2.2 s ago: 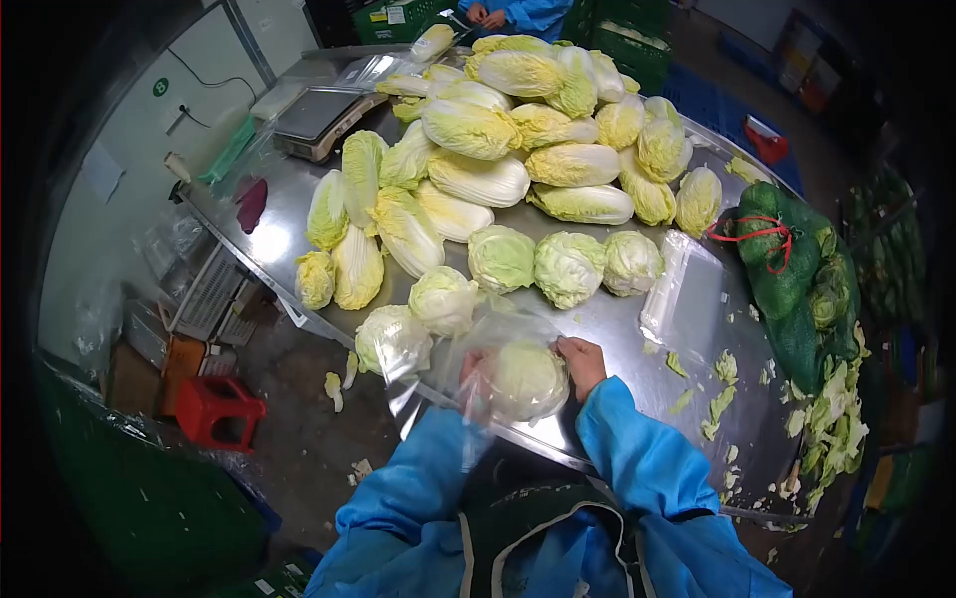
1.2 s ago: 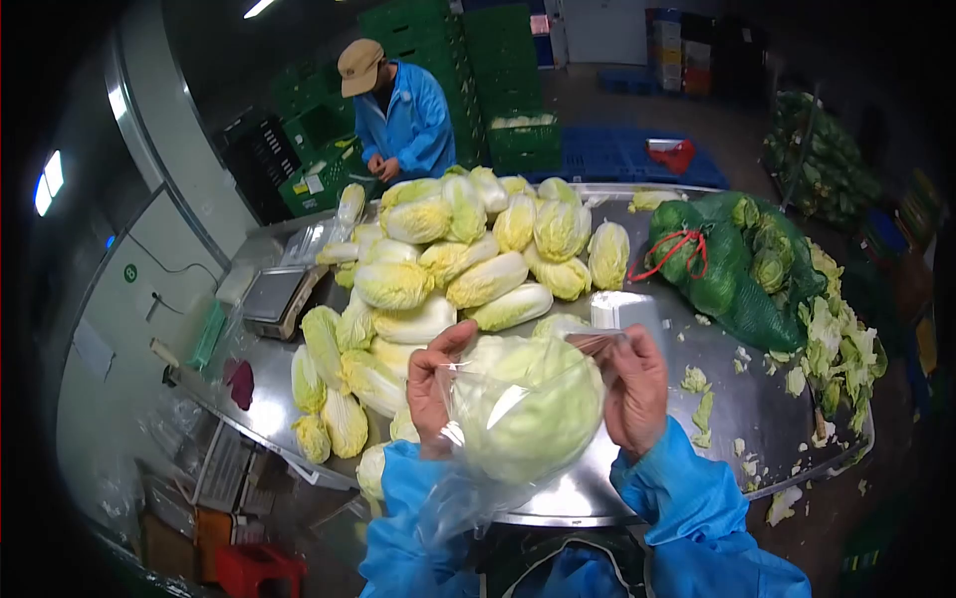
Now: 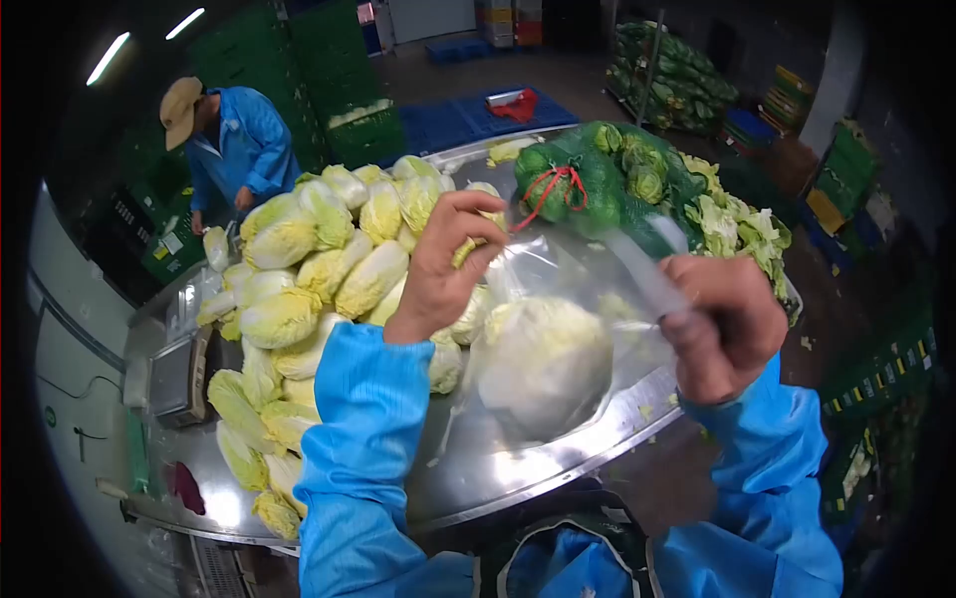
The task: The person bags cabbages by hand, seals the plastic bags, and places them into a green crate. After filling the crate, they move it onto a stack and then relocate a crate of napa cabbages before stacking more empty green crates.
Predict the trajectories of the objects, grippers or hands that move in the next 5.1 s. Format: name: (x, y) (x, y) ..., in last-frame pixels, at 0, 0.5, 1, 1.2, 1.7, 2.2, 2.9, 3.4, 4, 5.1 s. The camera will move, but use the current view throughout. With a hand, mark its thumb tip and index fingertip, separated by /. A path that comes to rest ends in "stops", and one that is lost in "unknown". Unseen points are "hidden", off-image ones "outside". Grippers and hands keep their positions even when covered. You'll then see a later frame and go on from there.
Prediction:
round cabbage: (541, 363) (539, 383) (608, 443) (644, 480) (644, 480) (571, 436) (546, 445) stops
clear plastic bag: (550, 332) (543, 342) (560, 431) (566, 436) (560, 468) (556, 458) (550, 487) (546, 481) (555, 485) (555, 475)
left hand: (501, 257)/(505, 248) (499, 270)/(503, 262) (498, 419)/(500, 409) (539, 475)/(542, 478) (529, 517)/(525, 516) (510, 485)/(514, 484) (497, 548)/(501, 549) (500, 550)/(502, 553) (508, 550)/(509, 554) (515, 520)/(517, 511)
right hand: (613, 353)/(638, 327) (574, 390)/(587, 381) (571, 516)/(577, 510) (571, 536)/(570, 532) (651, 505)/(650, 506) (616, 454)/(616, 470) (620, 512)/(625, 521) (548, 577)/(550, 565) (526, 580)/(522, 573) (617, 484)/(616, 495)

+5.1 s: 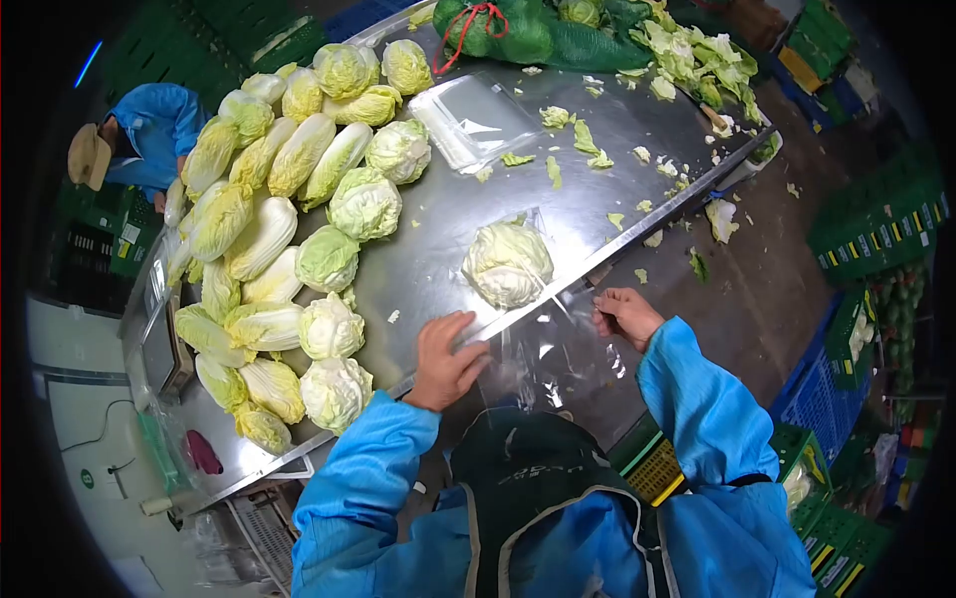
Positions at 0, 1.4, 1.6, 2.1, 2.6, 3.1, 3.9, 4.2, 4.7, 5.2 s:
round cabbage: (508, 265) (496, 265) (503, 254) (500, 262) (646, 296) outside (786, 557) (786, 557) hidden hidden
clear plastic bag: (530, 306) (484, 269) (497, 255) (494, 265) (623, 284) outside (786, 557) (786, 557) hidden hidden
clear plastic bag: hidden hidden hidden hidden hidden hidden hidden hidden (464, 114) (495, 91)
left hand: (477, 353)/(473, 337) (410, 288)/(391, 265) (508, 266)/(515, 247) (486, 231)/(492, 215) (653, 268)/(666, 284) (760, 585)/(765, 563) (705, 431)/(708, 410) (496, 350)/(491, 338) (375, 400)/(374, 390) (443, 224)/(436, 218)
right hand: (595, 298)/(597, 311) (541, 248)/(546, 271) (542, 249)/(549, 272) (523, 230)/(521, 212) (738, 355)/(727, 303) outside/(740, 578) (713, 562)/(707, 563) (799, 408)/(794, 401) (482, 133)/(497, 123) (530, 90)/(528, 95)

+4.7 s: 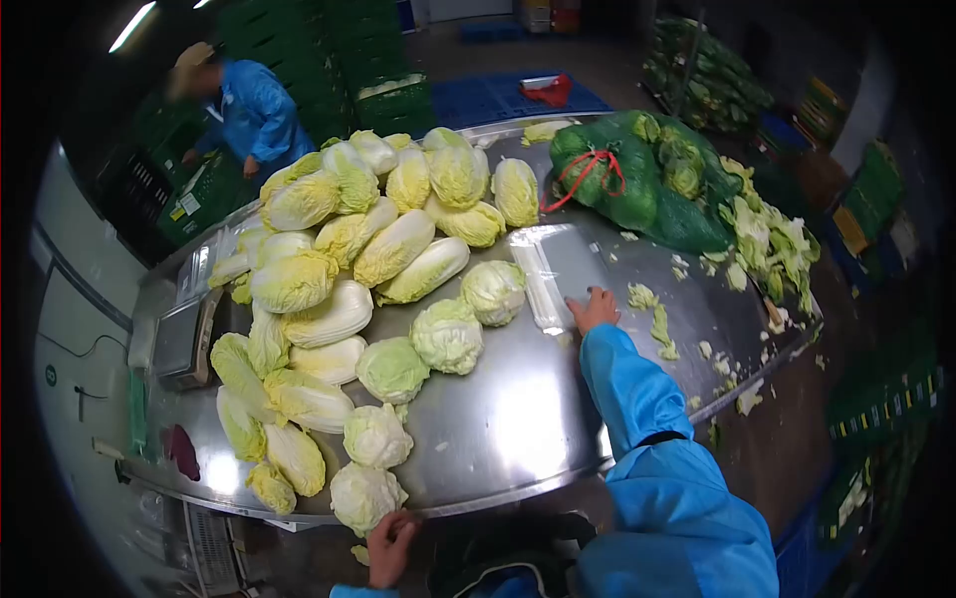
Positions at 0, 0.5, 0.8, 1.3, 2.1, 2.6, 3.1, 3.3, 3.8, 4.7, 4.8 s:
clear plastic bag: (565, 275) (598, 258) (588, 253) (597, 256) (625, 249) (702, 214) (669, 256) (632, 324) (570, 395) (375, 516) (372, 516)
left hand: (417, 528)/(417, 517) (534, 403)/(526, 392) (651, 282)/(636, 251) (579, 286)/(572, 287) (596, 269)/(580, 249) (622, 299)/(616, 271) (644, 276)/(638, 241) (592, 304)/(590, 293) (539, 384)/(539, 384) (338, 541)/(343, 539) (326, 532)/(326, 528)
right hand: (576, 300)/(592, 293) (630, 268)/(626, 272) (615, 279)/(612, 279) (621, 278)/(618, 277) (656, 264)/(656, 261) (737, 230)/(738, 228) (674, 255)/(671, 265) (648, 243)/(634, 256) (545, 360)/(538, 359) (346, 473)/(343, 467) (340, 477)/(338, 466)

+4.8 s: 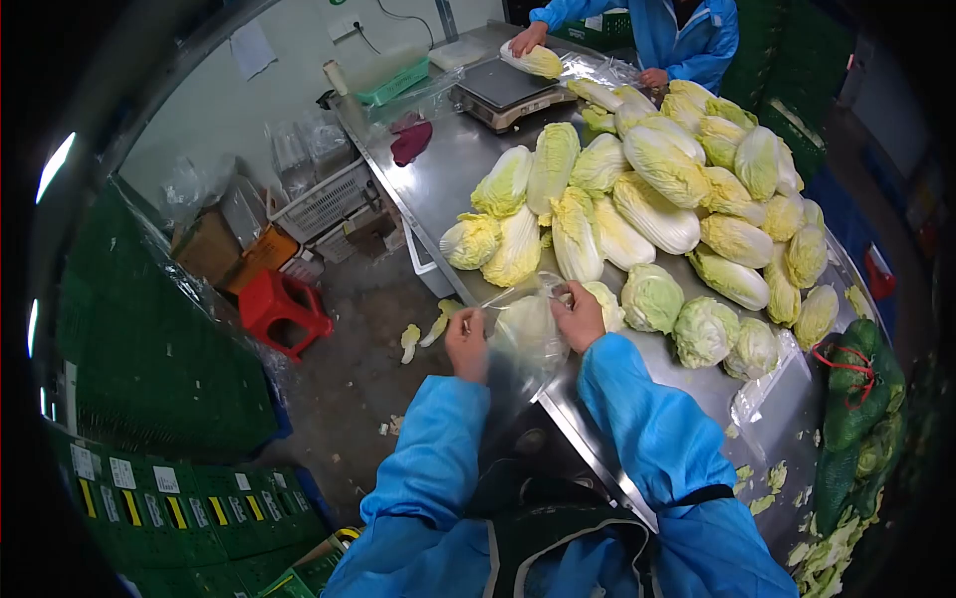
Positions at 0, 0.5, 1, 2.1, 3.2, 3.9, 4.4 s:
round cabbage: (527, 332) (557, 370) (575, 407) (746, 488) (770, 511) (702, 458) (684, 416)
clear plastic bag: (523, 351) (546, 387) (569, 417) (757, 518) (782, 525) (710, 473) (671, 461)
left hand: (477, 315)/(478, 313) (527, 329)/(536, 329) (565, 352)/(570, 362) (806, 365)/(797, 393) (792, 490)/(784, 487) (800, 472)/(792, 435) (710, 484)/(715, 468)
right hand: (549, 306)/(556, 298) (612, 364)/(610, 359) (621, 396)/(621, 396) (818, 555)/(815, 555) (800, 560)/(807, 561) (826, 524)/(827, 516) (639, 527)/(653, 526)

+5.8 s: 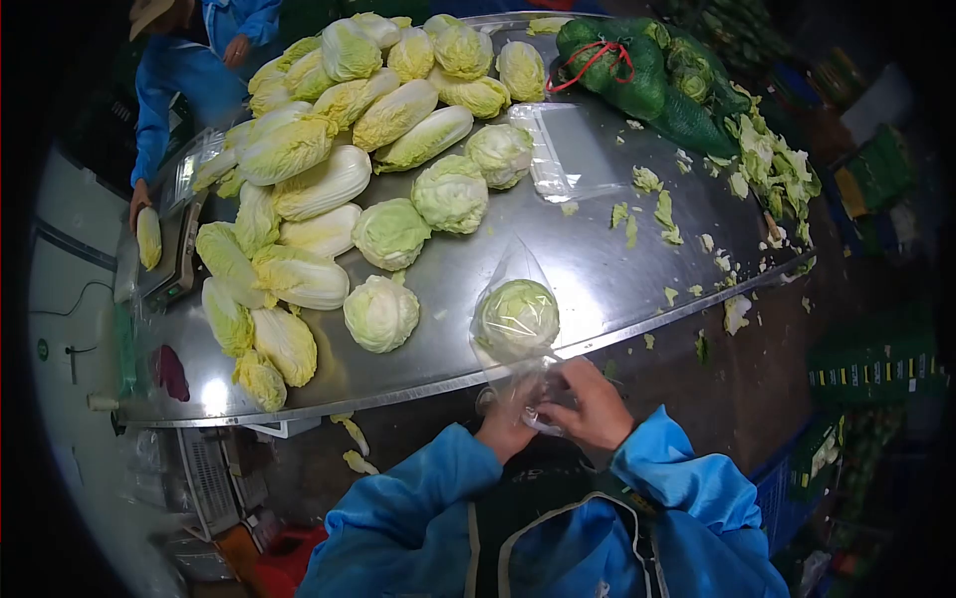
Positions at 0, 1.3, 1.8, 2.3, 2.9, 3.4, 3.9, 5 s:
round cabbage: (517, 321) (517, 321) (513, 302) (495, 344) (495, 344) (495, 344) (495, 344) (459, 336)
clear plastic bag: (517, 336) (534, 363) (534, 320) (539, 405) (486, 414) (482, 410) (474, 396) (447, 338)
left hand: (551, 408)/(550, 385) (486, 411)/(490, 413) (462, 300)/(460, 316) (471, 452)/(471, 458) (474, 458)/(477, 460) (467, 451)/(470, 454) (437, 452)/(445, 459) (412, 386)/(384, 347)
right hand: (550, 401)/(555, 382) (612, 403)/(637, 382) (640, 304)/(650, 316) (634, 444)/(643, 454) (494, 503)/(481, 492) (528, 555)/(537, 546) (654, 464)/(655, 456) (544, 290)/(542, 291)

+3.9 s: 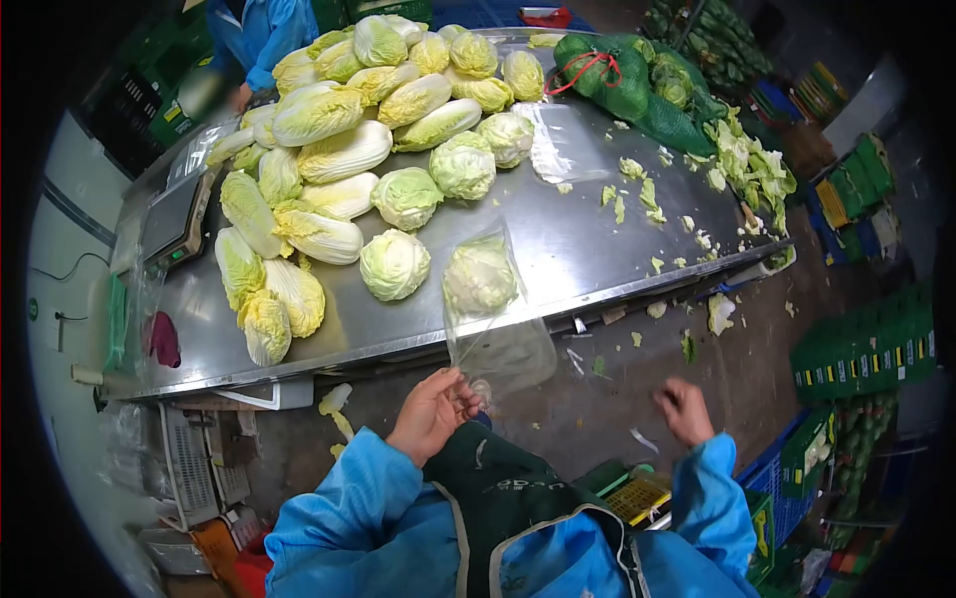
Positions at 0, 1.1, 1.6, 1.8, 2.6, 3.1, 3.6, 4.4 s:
round cabbage: (480, 278) (472, 265) (476, 222) (481, 228) (497, 278) (496, 292) (498, 288) (666, 352)
clear plastic bag: (490, 311) (474, 279) (493, 236) (492, 243) (495, 289) (495, 301) (497, 298) (654, 347)
left hand: (451, 370)/(459, 378) (428, 311)/(403, 276) (414, 179)/(419, 189) (420, 224)/(427, 232) (446, 271)/(443, 272) (467, 233)/(452, 213) (497, 258)/(504, 237) (703, 312)/(717, 308)
right hand: (658, 401)/(658, 395) (553, 213)/(550, 217) (575, 162)/(569, 168) (571, 203)/(568, 212) (558, 257)/(561, 263) (551, 263)/(557, 269) (498, 242)/(491, 231) (724, 381)/(720, 358)

